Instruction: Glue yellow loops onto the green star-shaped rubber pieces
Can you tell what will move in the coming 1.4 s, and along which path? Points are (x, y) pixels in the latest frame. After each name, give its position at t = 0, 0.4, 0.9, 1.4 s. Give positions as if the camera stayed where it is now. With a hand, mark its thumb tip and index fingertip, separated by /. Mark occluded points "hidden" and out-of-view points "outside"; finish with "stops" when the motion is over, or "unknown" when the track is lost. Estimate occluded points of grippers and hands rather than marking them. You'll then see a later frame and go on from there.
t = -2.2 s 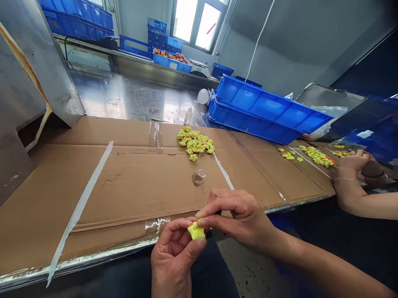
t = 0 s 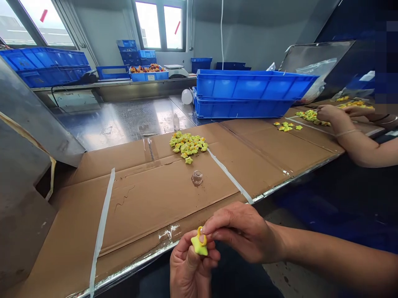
green rubber star: (199, 245) (195, 238) (197, 245) (185, 245)
yellow loop: (201, 235) (195, 228) (201, 236) (178, 239)
left hand: (204, 249)/(200, 233) (203, 239)/(187, 232) (206, 246)/(198, 244) (189, 251)/(182, 236)
right hand: (214, 232)/(204, 233) (218, 226)/(209, 219) (218, 244)/(204, 240) (219, 238)/(202, 233)

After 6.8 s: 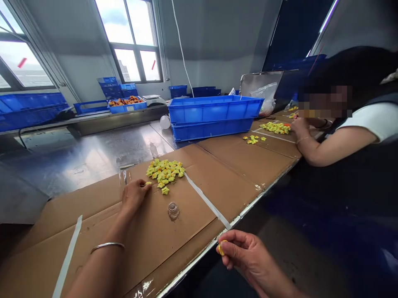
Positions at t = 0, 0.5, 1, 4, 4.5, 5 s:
green rubber star: (149, 184) (144, 283) outside hidden hidden hidden
yellow loop: (221, 249) (201, 254) outside (173, 205) (176, 204) (173, 247)
left hand: (150, 183)/(146, 185) (147, 275)/(139, 262) outside unknown
right hand: (218, 240)/(217, 242) (200, 248)/(200, 247) (174, 294)/(174, 292) (173, 202)/(173, 205) (173, 201)/(175, 203) (174, 240)/(172, 240)

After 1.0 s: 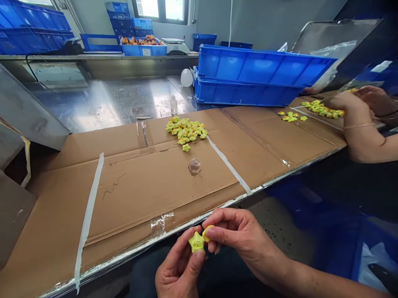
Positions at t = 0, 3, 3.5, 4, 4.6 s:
green rubber star: (197, 243) hidden hidden hidden (196, 232)
yellow loop: (208, 233) (198, 159) (206, 158) (217, 191) (196, 225)
right hand: (206, 229)/(203, 228) (199, 156)/(198, 159) (204, 154)/(205, 156) (219, 185)/(218, 184) (200, 218)/(196, 218)

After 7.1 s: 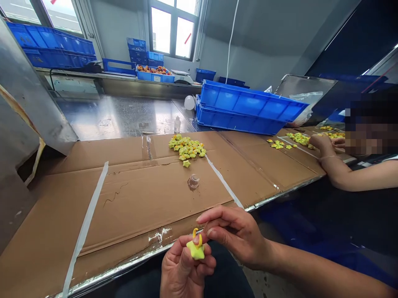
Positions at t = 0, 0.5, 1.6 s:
green rubber star: (196, 249) (190, 242) (182, 245)
yellow loop: (197, 237) (193, 232) (184, 233)
left hand: (198, 247)/(199, 239) (201, 246)/(185, 240) (191, 248)/(177, 241)
right hand: (207, 230)/(198, 220) (217, 237)/(209, 226) (215, 255)/(201, 241)

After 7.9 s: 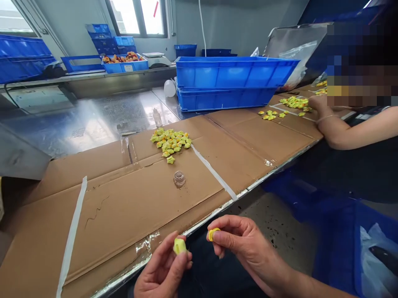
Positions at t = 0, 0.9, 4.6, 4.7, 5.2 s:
green rubber star: (180, 247) (183, 265) hidden hidden hidden
yellow loop: (213, 234) (198, 257) (174, 176) stops
left hand: (191, 254)/(179, 237) (192, 273)/(179, 249) unknown
right hand: (209, 233)/(206, 232) (195, 255)/(197, 256) (175, 171)/(175, 175) stops

